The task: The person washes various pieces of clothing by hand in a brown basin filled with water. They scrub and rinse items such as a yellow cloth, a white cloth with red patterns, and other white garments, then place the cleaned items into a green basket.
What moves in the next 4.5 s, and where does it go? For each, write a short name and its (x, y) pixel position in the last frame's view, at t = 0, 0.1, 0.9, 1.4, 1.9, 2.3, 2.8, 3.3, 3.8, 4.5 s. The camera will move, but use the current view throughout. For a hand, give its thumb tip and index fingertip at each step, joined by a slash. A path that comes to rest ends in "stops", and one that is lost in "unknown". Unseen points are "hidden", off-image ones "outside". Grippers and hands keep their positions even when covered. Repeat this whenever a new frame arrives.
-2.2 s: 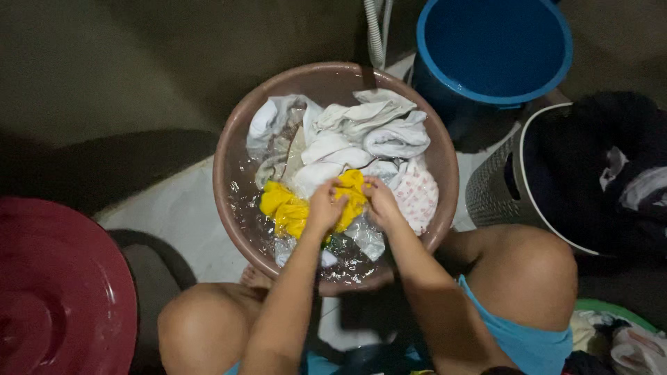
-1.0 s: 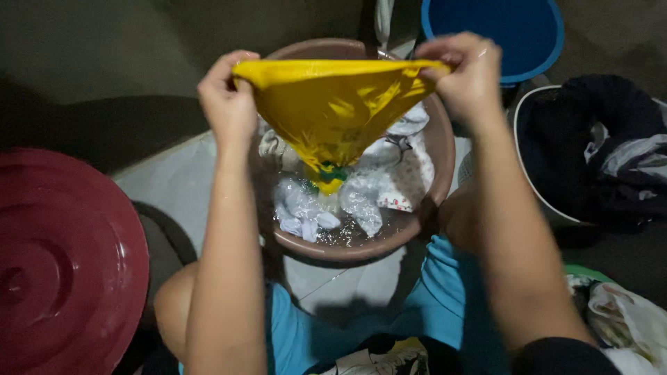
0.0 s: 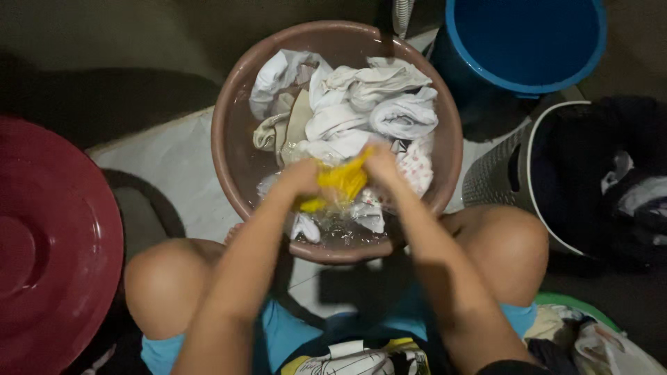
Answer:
yellow cloth with green trim: (340, 179) (336, 165) (342, 158) (335, 190) (376, 71) (338, 155) (337, 154) (374, 106) (368, 158) (373, 123)
left hand: (333, 197)/(314, 179) (333, 154)/(323, 141) (320, 166)/(323, 156) (321, 184)/(311, 176) outside (355, 121)/(347, 107) (335, 151)/(327, 126) (336, 138)/(333, 89) (370, 165)/(387, 147) (345, 108)/(351, 89)
right hand: (363, 156)/(361, 157) (390, 127)/(388, 125) (380, 153)/(369, 150) (366, 187)/(366, 186) outside (344, 150)/(348, 132) (337, 139)/(343, 136) (434, 63)/(441, 58) (377, 130)/(357, 121) (408, 120)/(375, 109)

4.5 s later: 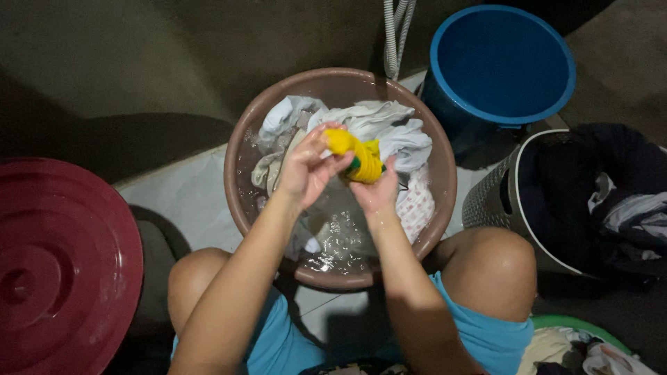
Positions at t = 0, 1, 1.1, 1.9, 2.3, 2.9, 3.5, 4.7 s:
yellow cloth with green trim: (357, 157) (349, 179) (361, 165) (360, 159) (353, 132) (346, 201) (383, 164) (384, 136)
left hand: (331, 145)/(336, 130) (338, 142)/(340, 137) (342, 147)/(340, 136) (376, 160)/(382, 152) (335, 78)/(350, 76) (356, 157)/(358, 162) (363, 158)/(367, 141) (379, 177)/(394, 166)
right hand: (389, 153)/(360, 146) (346, 159)/(356, 165) (381, 142)/(386, 147) (416, 126)/(386, 138) (361, 128)/(368, 139) (336, 255)/(341, 251) (400, 104)/(397, 111) (431, 82)/(401, 106)

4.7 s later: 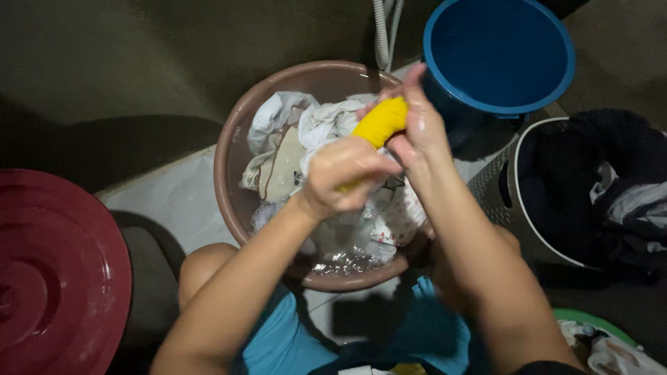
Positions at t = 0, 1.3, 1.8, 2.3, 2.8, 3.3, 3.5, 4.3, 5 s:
yellow cloth with green trim: (375, 128) (350, 153) outside outside outside outside outside hidden hidden
white cloth with red pattern: (402, 217) (402, 217) (402, 217) (402, 217) (402, 217) (402, 217) (431, 191) (381, 202) (337, 210)
left hand: (370, 173)/(385, 161) (351, 130)/(354, 128) outside outside (630, 325)/(648, 309) (349, 222)/(343, 206) (343, 253)/(335, 233) (346, 178)/(337, 162) (322, 201)/(322, 202)
right hand: (421, 68)/(391, 94) (374, 174)/(378, 176) outside outside outside (371, 197)/(374, 183) (383, 217)/(399, 187) (358, 193)/(362, 134) (359, 198)/(364, 189)

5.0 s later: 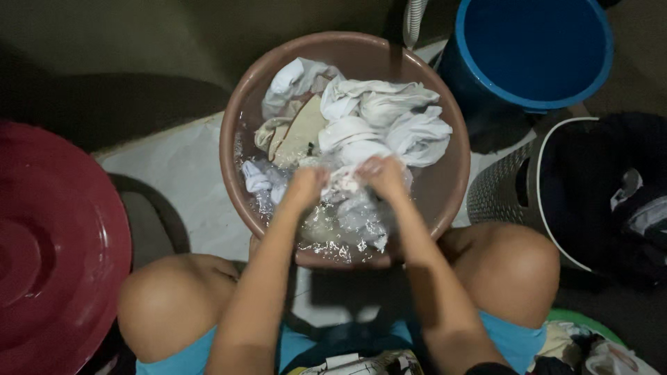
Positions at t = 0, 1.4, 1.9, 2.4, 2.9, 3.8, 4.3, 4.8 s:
white cloth with red pattern: (342, 183) (318, 172) (330, 175) (334, 185) (345, 147) (367, 120) (357, 158) (355, 162)
left hand: (324, 173)/(323, 174) (321, 125)/(314, 118) (304, 179)/(302, 168) (302, 170)/(290, 168) (334, 107)/(344, 138) (353, 149)/(330, 95) (345, 165)/(365, 142) (315, 143)/(334, 141)
right hand: (362, 175)/(369, 167) (362, 183)/(353, 160) (364, 170)/(364, 155) (380, 163)/(375, 159) (334, 164)/(342, 118) (394, 97)/(413, 92) (398, 136)/(356, 128) (393, 141)/(384, 146)

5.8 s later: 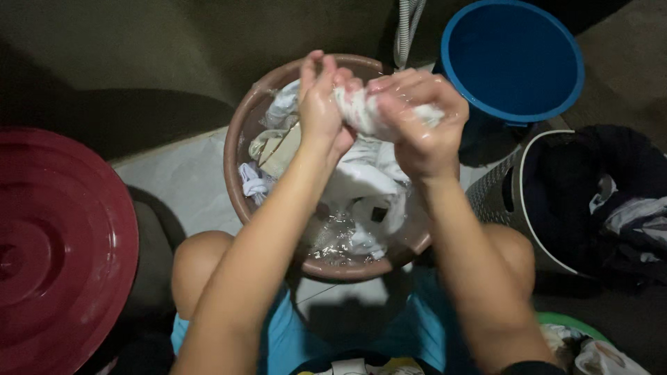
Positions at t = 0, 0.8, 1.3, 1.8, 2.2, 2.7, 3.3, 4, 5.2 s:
white cloth with red pattern: (373, 111) (356, 152) (381, 153) (396, 123) (368, 192) (346, 227) (586, 238) outside outside
left hand: (333, 65)/(328, 57) (343, 131)/(335, 123) (388, 168)/(373, 155) (353, 93)/(351, 81) (392, 169)/(413, 163) (368, 203)/(366, 198) (539, 191)/(537, 189) outside outside
right hand: (382, 110)/(395, 114) (368, 148)/(375, 145) (403, 108)/(389, 113) (468, 86)/(423, 102) (328, 239)/(329, 233) (319, 259)/(320, 252) (630, 258)/outside outside outside

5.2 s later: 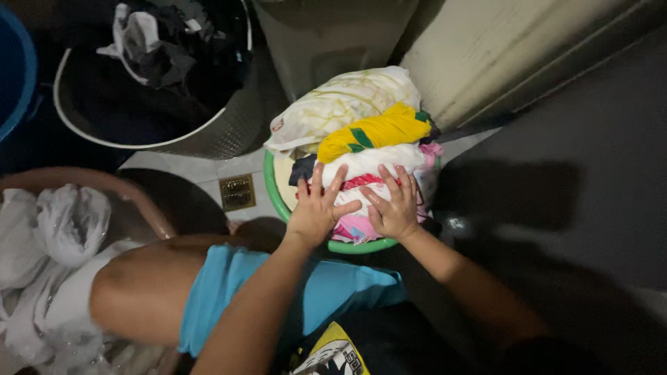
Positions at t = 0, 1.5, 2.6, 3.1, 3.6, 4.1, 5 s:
white cloth with red pattern: (360, 201) (231, 162) (288, 158) (297, 151) (296, 159) (288, 153) (222, 200)
cream cloth with yellow streaks: (342, 104) (361, 102) (368, 110) (364, 111) (360, 101) (335, 119) (240, 167)
left hand: (341, 211)/(362, 200) (199, 143)/(193, 126) (280, 154)/(265, 132) (298, 163)/(282, 131) (304, 158)/(267, 118) (293, 152)/(289, 127) outside
right hand: (370, 205)/(363, 187) (289, 144)/(273, 120) (303, 142)/(294, 118) (303, 140)/(295, 117) (290, 136)/(282, 107) (332, 108)/(329, 91) (28, 366)/(6, 362)

